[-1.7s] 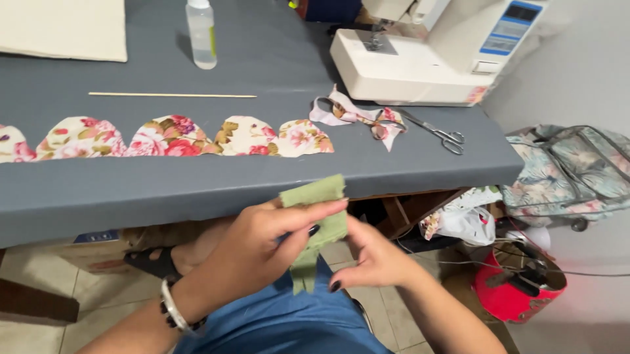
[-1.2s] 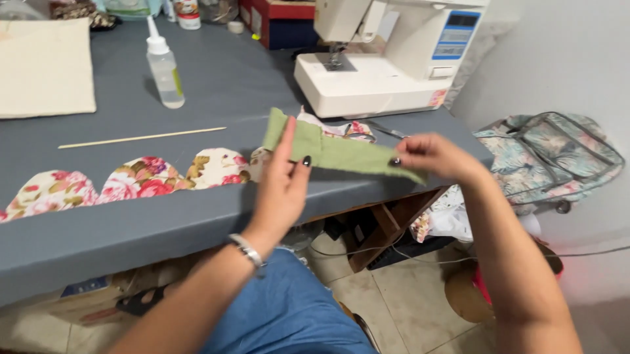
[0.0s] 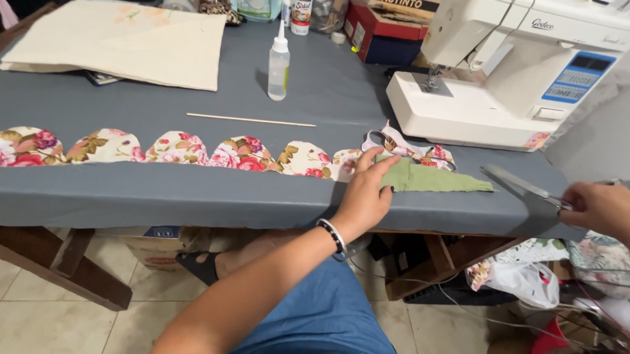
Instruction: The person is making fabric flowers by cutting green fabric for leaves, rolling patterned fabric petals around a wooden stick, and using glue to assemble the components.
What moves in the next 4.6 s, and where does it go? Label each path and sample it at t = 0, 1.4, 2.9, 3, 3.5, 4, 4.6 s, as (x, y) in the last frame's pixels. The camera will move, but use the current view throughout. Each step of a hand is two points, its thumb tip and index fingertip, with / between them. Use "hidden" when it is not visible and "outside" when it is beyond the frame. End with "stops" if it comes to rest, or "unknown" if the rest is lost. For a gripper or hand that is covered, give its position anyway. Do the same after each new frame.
long green fabric strip: (428, 178) (402, 186) (390, 188) (389, 188) (392, 187) (404, 187) (404, 187)
small green fabric piece: hidden hidden hidden hidden hidden (329, 189) (303, 249)
silver metal scissors: (539, 192) (483, 184) (361, 223) (361, 224) (361, 213) (361, 210) (474, 178)
left hand: (385, 187)/(398, 157) (339, 197)/(356, 177) (320, 208)/(323, 183) (321, 207)/(324, 184) (321, 209)/(323, 182) (316, 210)/(320, 185) (285, 263)/(295, 249)
right hand: (562, 215)/(568, 205) (465, 204)/(468, 203) (363, 247)/(366, 281) (362, 249)/(365, 281) (363, 223)/(355, 262) (361, 230)/(365, 262) (503, 196)/(489, 182)

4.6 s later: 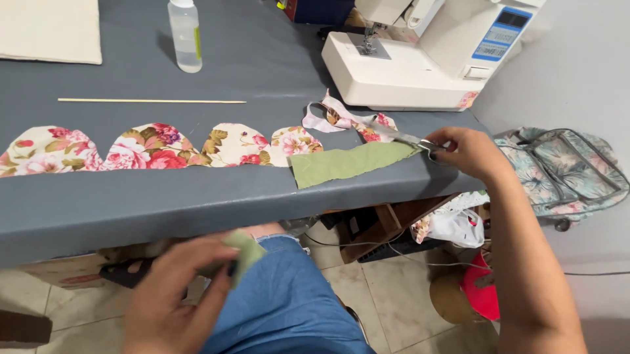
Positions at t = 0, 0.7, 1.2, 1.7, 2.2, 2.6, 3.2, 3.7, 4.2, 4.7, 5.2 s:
small green fabric piece: (244, 252) (282, 276) (283, 289) (276, 286) (276, 283) (278, 288) (293, 263) (143, 232) (171, 275) (262, 302) (291, 277)
thin wooden stick: (152, 100) (152, 100) (152, 100) (152, 100) (152, 100) (152, 100) (152, 100) (152, 100) (134, 100) (182, 350) (370, 243)
left hand: (224, 271)/(234, 253) (260, 288)/(263, 253) (254, 290)/(273, 295) (278, 296)/(276, 266) (274, 295)/(270, 269) (268, 294)/(278, 280) (270, 279)/(276, 252) (127, 244)/(135, 221) (157, 282)/(160, 258) (236, 311)/(265, 296) (276, 281)/(288, 261)
right hand: (441, 156)/(428, 143) (294, 280)/(292, 267) (317, 287)/(292, 279) (292, 292)/(289, 266) (294, 283)/(291, 263) (301, 291)/(293, 269) (295, 266)/(292, 255) (211, 121)/(196, 120) (236, 100)/(235, 98) (327, 265)/(318, 259) (383, 240)/(374, 243)

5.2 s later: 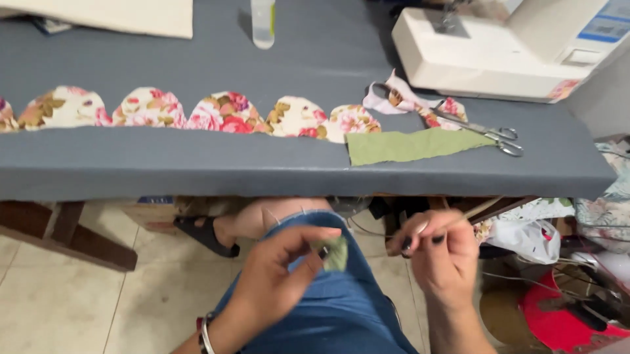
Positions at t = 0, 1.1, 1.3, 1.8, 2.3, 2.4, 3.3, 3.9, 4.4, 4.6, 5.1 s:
small green fabric piece: (335, 253) (304, 230) (309, 243) (316, 243) (318, 235) (321, 237) (324, 240) (319, 251) (322, 251) (318, 248) (322, 241)
thin wooden stick: (418, 229) (323, 244) (325, 247) (333, 254) (316, 254) (321, 261) (334, 259) (343, 258) (349, 257) (345, 258) hidden
left hand: (320, 254)/(334, 237) (299, 243)/(299, 218) (301, 244)/(313, 229) (315, 263)/(323, 240) (313, 242)/(300, 230) (316, 243)/(304, 232) (320, 251)/(321, 226) (315, 246)/(318, 238) (315, 250)/(321, 237) (310, 247)/(316, 232) (318, 254)/(319, 222)
right hand: (434, 232)/(423, 235) (348, 261)/(341, 248) (344, 262)/(340, 249) (346, 262)/(344, 253) (339, 262)/(334, 255) (346, 265)/(344, 227) (339, 243)/(339, 236) (334, 257)/(330, 245) (334, 253)/(334, 246) (334, 254)/(330, 244) (344, 249)/(339, 239)

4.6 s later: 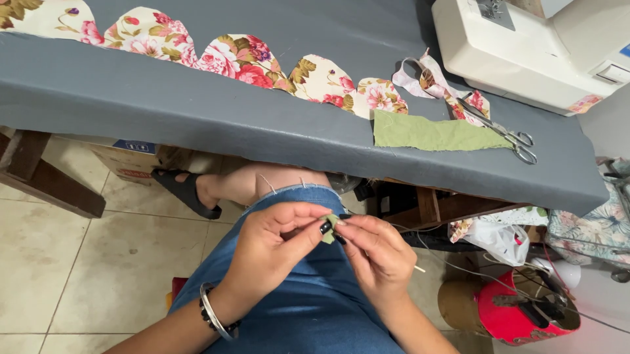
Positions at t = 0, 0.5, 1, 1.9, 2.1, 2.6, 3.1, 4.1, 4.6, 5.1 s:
small green fabric piece: (330, 228) (335, 221) (336, 216) (329, 219) (329, 217) (332, 223) (341, 221) (336, 225) (336, 229) (343, 248)
thin wooden stick: (378, 248) hidden hidden hidden hidden hidden hidden hidden (340, 264) (338, 262)
left hand: (323, 227)/(331, 211) (331, 235)/(335, 201) (337, 234)/(337, 228) (331, 230)/(334, 223) (329, 228)/(333, 221) (334, 231)/(334, 235) (336, 235)/(339, 228) (334, 237)/(327, 232) (333, 234)/(338, 224) (336, 249)/(342, 245)

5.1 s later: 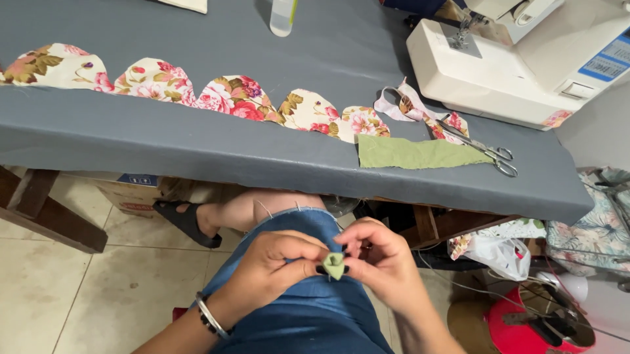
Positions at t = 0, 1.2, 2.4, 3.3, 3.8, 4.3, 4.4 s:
small green fabric piece: (334, 265) (356, 250) (356, 254) (359, 255) (362, 271) (384, 258) (351, 224)
thin wooden stick: (330, 278) (331, 285) (330, 288) (329, 290) (345, 294) hidden hidden
left hand: (327, 266)/(333, 261) (348, 257)/(357, 251) (355, 264)/(361, 260) (360, 264)/(359, 270) (358, 278)/(360, 280) (363, 254)/(358, 259) (355, 228)/(348, 235)
right hand: (340, 263)/(340, 241) (359, 255)/(362, 247) (368, 260)/(359, 249) (372, 259)/(361, 252) (383, 279)/(373, 265) (425, 255)/(403, 246) (472, 125)/(460, 117)

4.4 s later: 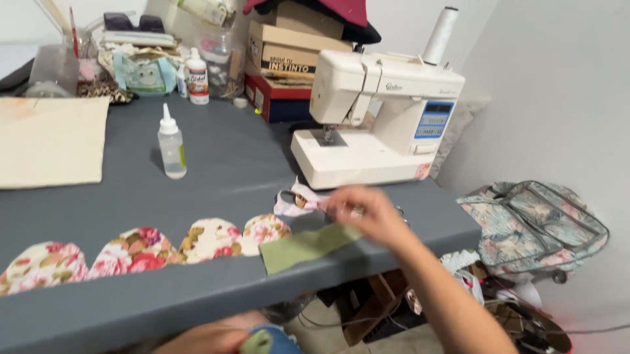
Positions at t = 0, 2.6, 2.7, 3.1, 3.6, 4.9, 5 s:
small green fabric piece: (258, 343) hidden hidden hidden (234, 330) outside (360, 352)
thin white thread: hidden (341, 147) (339, 148) hidden hidden (345, 281) (344, 281)
right hand: (334, 214)/(325, 210) (353, 149)/(349, 145) (353, 154)/(348, 150) (350, 160)/(346, 159) (358, 207)/(347, 209) outside outside

